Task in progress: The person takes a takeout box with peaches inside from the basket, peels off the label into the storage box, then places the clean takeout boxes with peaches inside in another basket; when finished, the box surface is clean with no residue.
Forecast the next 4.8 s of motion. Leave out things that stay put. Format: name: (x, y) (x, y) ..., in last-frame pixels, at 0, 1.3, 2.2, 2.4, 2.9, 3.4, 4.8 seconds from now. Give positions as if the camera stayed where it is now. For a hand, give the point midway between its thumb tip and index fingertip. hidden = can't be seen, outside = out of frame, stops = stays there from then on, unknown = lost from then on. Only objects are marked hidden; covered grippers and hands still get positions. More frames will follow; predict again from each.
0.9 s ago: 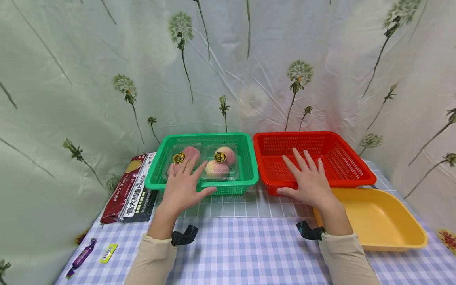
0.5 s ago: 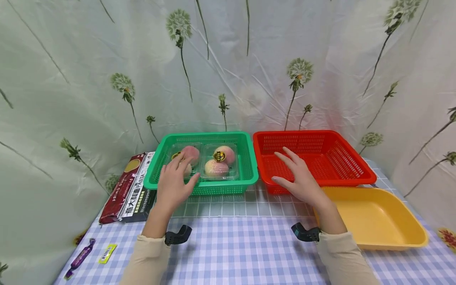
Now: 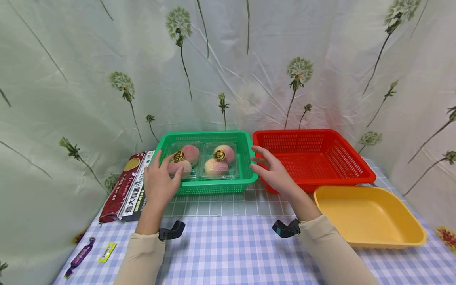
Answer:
clear plastic box of yellowish peaches: (219, 161) (219, 162) (218, 160) (218, 161) (222, 161) (225, 151) (241, 209)
black and gold label sticker: (219, 156) (219, 156) (213, 155) (211, 158) (217, 155) (224, 141) (244, 202)
left hand: (173, 162) (152, 161) (154, 162) stops
right hand: (249, 156) (221, 157) (218, 158) (221, 158) (230, 151) (242, 141) (260, 188)

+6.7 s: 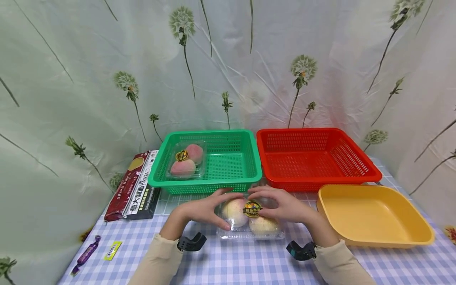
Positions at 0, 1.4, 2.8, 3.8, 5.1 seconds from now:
black and gold label sticker: (252, 209) (256, 207) (313, 186) (333, 207) (331, 207)
right hand: (250, 209) (252, 204) (314, 184) (336, 204) (355, 158)

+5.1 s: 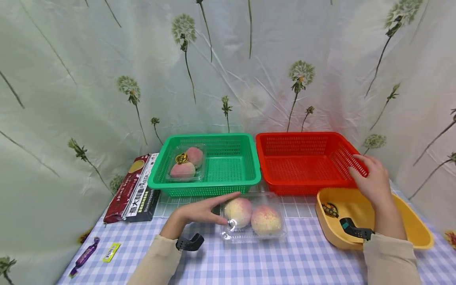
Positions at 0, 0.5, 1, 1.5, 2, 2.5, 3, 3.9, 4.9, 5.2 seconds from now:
clear plastic box of yellowish peaches: (253, 218) (256, 216) (260, 217) (267, 223) (270, 221) (286, 182) (292, 153) (297, 163) (309, 163) (321, 164)
left hand: (233, 209) (239, 201) (241, 197) (247, 203) (249, 198) (257, 167) (270, 144) (287, 151) (298, 168) (302, 171)
right hand: (353, 161) (358, 168) (357, 171) stops

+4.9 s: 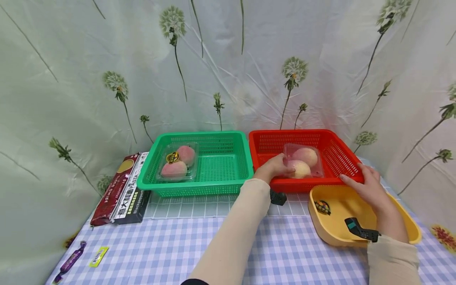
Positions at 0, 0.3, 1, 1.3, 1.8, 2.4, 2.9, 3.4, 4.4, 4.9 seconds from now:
clear plastic box of yellowish peaches: (302, 162) (314, 162) stops
clear plastic box of pink peaches: (178, 162) (178, 162) (178, 162) (178, 162) (178, 162) (178, 162) (178, 162) (178, 162) (194, 166) (205, 163)
black and gold label sticker: (172, 158) (172, 158) (172, 158) (172, 158) (172, 158) (172, 158) (172, 158) (172, 158) (188, 163) (197, 161)
left hand: (291, 166) (295, 169) (280, 171) (258, 178) (214, 171) (170, 161) (146, 164) (147, 167) stops
right hand: (351, 169) (351, 169) (352, 169) (351, 167) (303, 159) (226, 164) (204, 161) (190, 162) (202, 164) (212, 159)

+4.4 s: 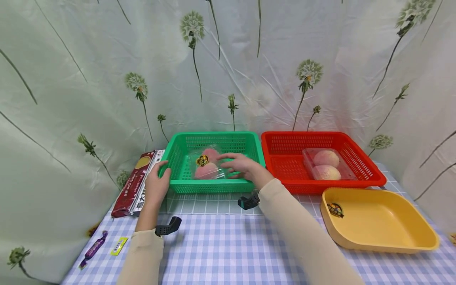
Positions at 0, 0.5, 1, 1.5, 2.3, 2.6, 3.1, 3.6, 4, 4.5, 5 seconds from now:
clear plastic box of pink peaches: (208, 164) (219, 162) (225, 150) (232, 171) (250, 221) (255, 220) (257, 218) stops
black and gold label sticker: (202, 161) (212, 160) (223, 142) (237, 164) (249, 219) (258, 220) (261, 217) (262, 215) stops
left hand: (164, 165) (165, 165) (165, 165) (165, 165) (166, 165) (169, 159) (223, 192) (236, 206) (238, 206) stops
right hand: (216, 163) (225, 158) (244, 145) (255, 157) (262, 197) (267, 197) (267, 196) (261, 202) (255, 209) (259, 208) (261, 209)

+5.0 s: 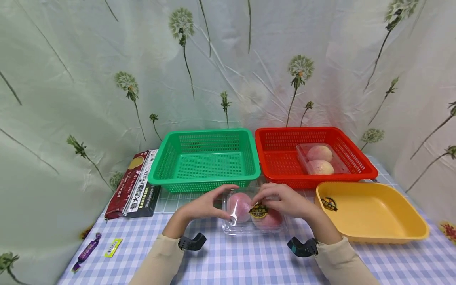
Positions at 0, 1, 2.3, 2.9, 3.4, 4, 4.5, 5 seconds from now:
clear plastic box of pink peaches: (253, 212) (254, 212) (254, 211) (255, 212) (256, 218) (259, 221) (262, 224) (267, 219)
black and gold label sticker: (258, 211) (306, 185) (348, 204) stops
left hand: (234, 203) (233, 203) (233, 203) (233, 197) (235, 196) (241, 200) (246, 205) (248, 195)
right hand: (255, 206) (304, 180) (352, 201) (359, 194) (357, 177) (366, 163) (362, 166) (365, 167)

